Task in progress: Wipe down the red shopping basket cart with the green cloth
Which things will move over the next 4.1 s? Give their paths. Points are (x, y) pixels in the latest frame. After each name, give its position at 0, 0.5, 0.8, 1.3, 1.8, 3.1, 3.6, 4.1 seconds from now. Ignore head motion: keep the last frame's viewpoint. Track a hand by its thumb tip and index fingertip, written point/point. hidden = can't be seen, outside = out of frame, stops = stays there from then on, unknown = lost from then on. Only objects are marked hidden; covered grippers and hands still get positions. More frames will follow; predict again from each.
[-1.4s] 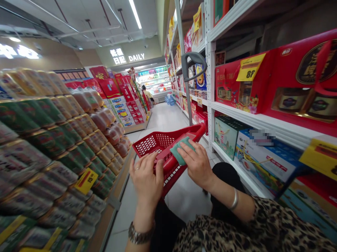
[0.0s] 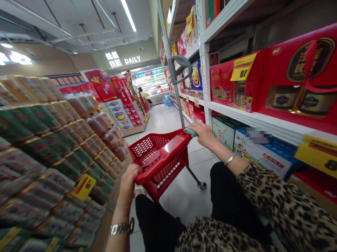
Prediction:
red shopping cart: (161, 157) (158, 158) (155, 159) (169, 158) (176, 156) (155, 168) stops
green cloth: (190, 132) (184, 140) (171, 159) (202, 143) (176, 161) (174, 159) (179, 154) (181, 157)
left hand: (136, 168)/(140, 179) (116, 169)/(123, 169) (123, 174)/(126, 166) (154, 176)/(159, 169) (138, 168)/(147, 168) unknown
right hand: (198, 133)/(187, 129) (190, 139)/(183, 141) (180, 162)/(170, 160) (206, 149)/(196, 137) (182, 165)/(171, 158) (179, 163)/(170, 157) (185, 156)/(177, 151) (186, 161)/(176, 156)

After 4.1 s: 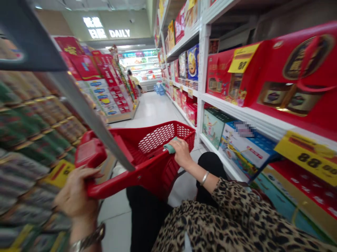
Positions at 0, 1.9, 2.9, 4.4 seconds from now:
green cloth: (170, 147) (152, 161) (170, 148) (148, 160)
right hand: (174, 151)/(165, 146) (159, 164)/(146, 160) (177, 149)/(166, 145) (155, 166)/(144, 157)

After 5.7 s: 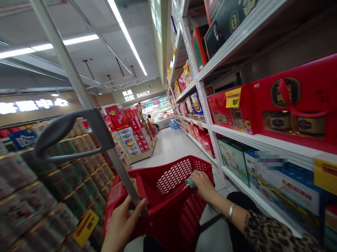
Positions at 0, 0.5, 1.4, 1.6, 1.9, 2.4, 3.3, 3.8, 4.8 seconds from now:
green cloth: (191, 183) (202, 170) (164, 204) (159, 208) (166, 203) (190, 183) (201, 176) (173, 199) (174, 198)
right hand: (199, 183)/(188, 179) (208, 170)/(200, 168) (170, 210)/(159, 201) (163, 214)/(154, 205) (171, 206)/(162, 200) (198, 183)/(188, 180) (209, 178)/(198, 172) (179, 204)/(169, 195) (181, 200)/(171, 194)

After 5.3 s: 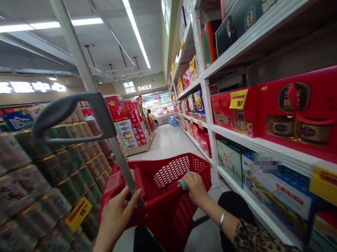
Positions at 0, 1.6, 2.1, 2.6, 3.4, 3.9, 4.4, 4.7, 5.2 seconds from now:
red shopping cart: (163, 190) (179, 185) (151, 185) (177, 177) (171, 179) (170, 182) (167, 185) (170, 183) (174, 182)
green cloth: (183, 184) (191, 180) (194, 175) (196, 171) (191, 174) (147, 191) (188, 179) (189, 179) (156, 191)
left hand: (141, 190)/(139, 194) (127, 163)/(128, 173) (146, 169)/(148, 174) (141, 167)/(139, 176) (131, 162)/(129, 169) (120, 167)/(119, 176) (110, 163)/(114, 173) (121, 169)/(132, 170) (114, 171)/(132, 174)
right hand: (190, 184)/(181, 179) (196, 181)/(189, 179) unknown

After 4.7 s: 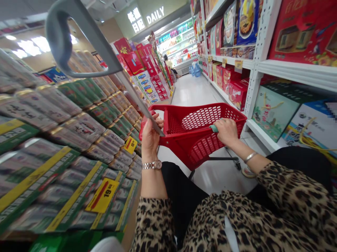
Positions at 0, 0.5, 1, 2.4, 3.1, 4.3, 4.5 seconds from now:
red shopping cart: (195, 130) (199, 130) (199, 130) (191, 129) (192, 134) (194, 124) (194, 123)
green cloth: (214, 128) (181, 136) (182, 136) (224, 124) (203, 141) (206, 150) (207, 153)
left hand: (146, 115)/(157, 117) (140, 117)/(157, 120) (141, 117)/(156, 121) (144, 113)/(152, 118) (133, 113)/(143, 119) unknown
right hand: (220, 128)/(214, 128) (187, 136)/(180, 134) (187, 136)/(181, 133) (230, 126)/(223, 124) (211, 141)/(204, 139) (215, 155)/(203, 147) (214, 158)/(202, 150)

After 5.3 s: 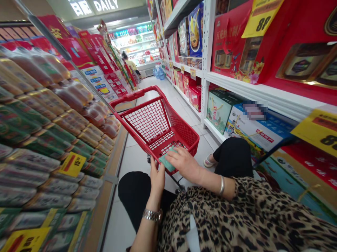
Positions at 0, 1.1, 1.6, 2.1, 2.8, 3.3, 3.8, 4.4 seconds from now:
red shopping cart: (157, 130) (159, 130) (165, 129) (166, 128) (171, 131) (171, 133) (178, 131) (176, 131)
green cloth: (167, 162) (174, 158) (182, 148) (163, 160) (175, 140) (206, 104) (210, 102) (164, 152)
right hand: (171, 159)/(163, 156) (173, 158)/(173, 157) (180, 151)/(179, 152) (162, 161)/(161, 161) (176, 142)/(170, 139) (209, 105)/(201, 105) (213, 105)/(208, 100) (165, 155)/(159, 152)

